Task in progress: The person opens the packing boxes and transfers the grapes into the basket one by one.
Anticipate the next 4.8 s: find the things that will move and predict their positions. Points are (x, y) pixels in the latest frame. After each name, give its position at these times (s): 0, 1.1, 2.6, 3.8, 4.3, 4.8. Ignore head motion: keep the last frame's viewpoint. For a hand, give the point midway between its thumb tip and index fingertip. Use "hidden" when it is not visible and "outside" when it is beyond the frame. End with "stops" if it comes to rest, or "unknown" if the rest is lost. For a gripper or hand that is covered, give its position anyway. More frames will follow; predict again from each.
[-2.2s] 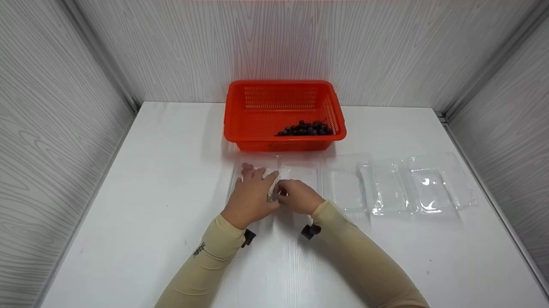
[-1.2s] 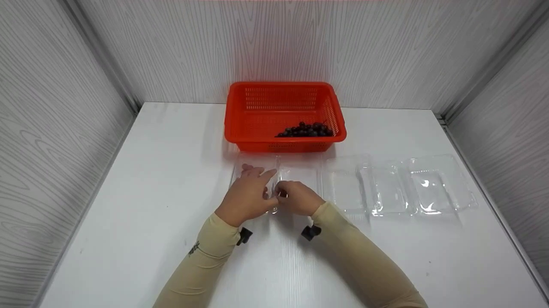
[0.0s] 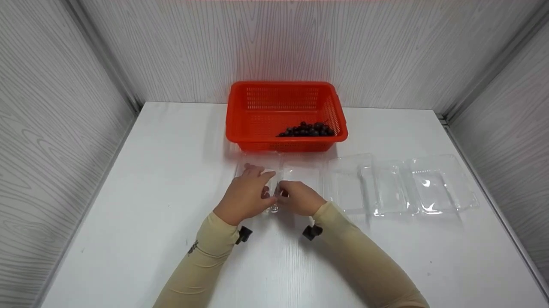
bunch of red grapes: (256, 182) (256, 182) (256, 182) (246, 189) stops
left hand: (272, 182) (274, 185) (262, 170) (246, 165) stops
right hand: (272, 194) (273, 193) (265, 182) (245, 192) stops

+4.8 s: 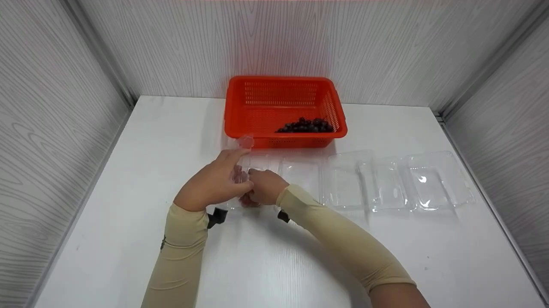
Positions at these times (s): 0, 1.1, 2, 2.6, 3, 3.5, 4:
bunch of red grapes: (244, 185) (276, 169) (305, 151) (311, 136) (310, 125) (306, 112) (301, 110)
left hand: (248, 162) (251, 160) (259, 167) stops
right hand: (245, 189) (278, 165) (311, 142) (317, 129) (315, 117) (308, 103) (305, 102)

